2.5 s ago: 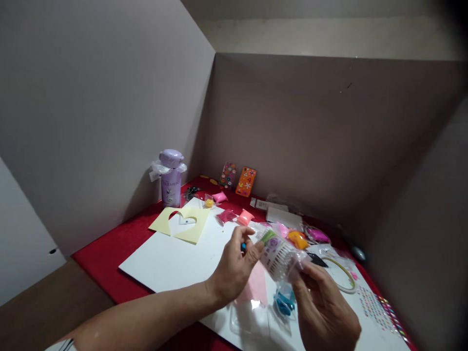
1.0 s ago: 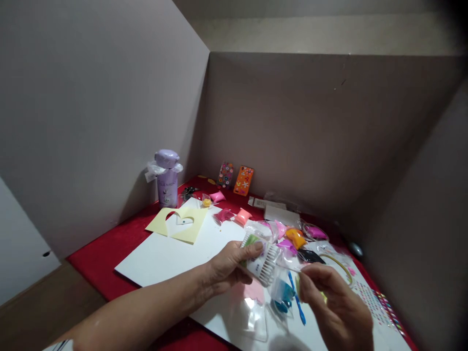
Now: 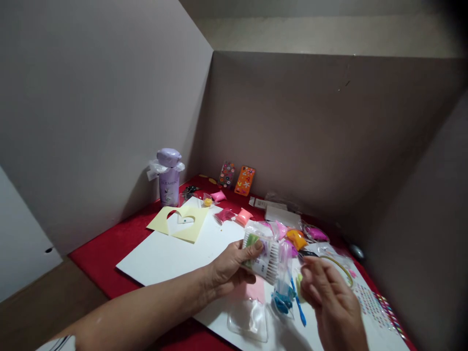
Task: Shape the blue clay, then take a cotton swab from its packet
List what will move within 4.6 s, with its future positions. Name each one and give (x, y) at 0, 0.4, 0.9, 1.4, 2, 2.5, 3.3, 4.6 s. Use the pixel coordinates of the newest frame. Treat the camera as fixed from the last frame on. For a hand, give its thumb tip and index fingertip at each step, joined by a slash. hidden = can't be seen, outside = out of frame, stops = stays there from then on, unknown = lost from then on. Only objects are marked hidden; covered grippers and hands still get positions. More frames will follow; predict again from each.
single cotton swab: (305, 259) hidden hidden hidden (304, 286) stops
left hand: (263, 243)/(265, 250) (269, 253)/(271, 259) (272, 255)/(270, 262) (273, 255)/(268, 261) (271, 253)/(267, 259) (273, 254)/(266, 260) (271, 253)/(267, 261) (261, 243)/(265, 246)
right hand: (310, 266)/(305, 260) (285, 268)/(281, 273) (287, 273)/(285, 282) (282, 274)/(281, 283) (283, 275)/(280, 279) (283, 274)/(283, 286) (284, 275)/(281, 284) (285, 276)/(283, 280)

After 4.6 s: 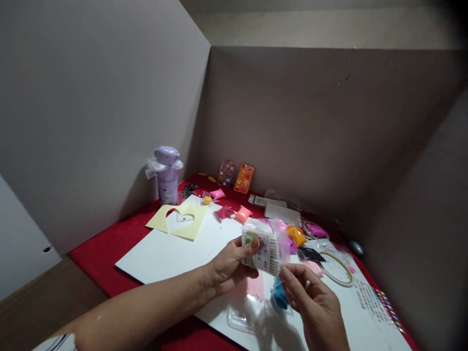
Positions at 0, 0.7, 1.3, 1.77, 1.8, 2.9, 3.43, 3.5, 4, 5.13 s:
clear packet of cotton swabs: (262, 250) (263, 252) (264, 253) (268, 262) (268, 262) (272, 270) (272, 271) (272, 270) (274, 275) (263, 255)
single cotton swab: (306, 282) (305, 283) (305, 281) (308, 282) (308, 282) (313, 281) (312, 284) (314, 283) (318, 283) (302, 284)
left hand: (260, 240)/(264, 243) (261, 242)/(265, 245) (262, 243)/(266, 246) (267, 251)/(271, 255) (268, 251)/(271, 255) (272, 260)/(274, 262) (273, 261)/(275, 263) (272, 260)/(274, 262) (276, 266)/(275, 269) (264, 245)/(264, 250)
right hand: (284, 272)/(282, 276) (283, 273)/(282, 278) (286, 272)/(283, 274) (289, 271)/(286, 278) (289, 271)/(287, 278) (293, 268)/(292, 278) (294, 269)/(291, 275) (294, 269)/(291, 274) (298, 266)/(295, 273) (283, 271)/(281, 277)

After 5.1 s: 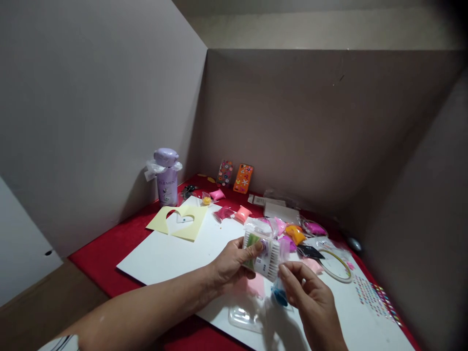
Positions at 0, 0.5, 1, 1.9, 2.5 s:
clear packet of cotton swabs: (263, 253) (253, 245) (252, 241) (314, 194) (299, 201)
single cotton swab: (301, 281) (293, 287) (290, 284) (303, 258) (313, 240)
left hand: (263, 243)/(264, 248) (255, 233)/(257, 240) (252, 230)/(254, 238) (249, 253)/(249, 245) (265, 257)/(269, 257)
right hand: (282, 268)/(280, 274) (271, 271)/(274, 280) (270, 268)/(270, 281) (322, 202)/(323, 208) (301, 232)/(288, 237)

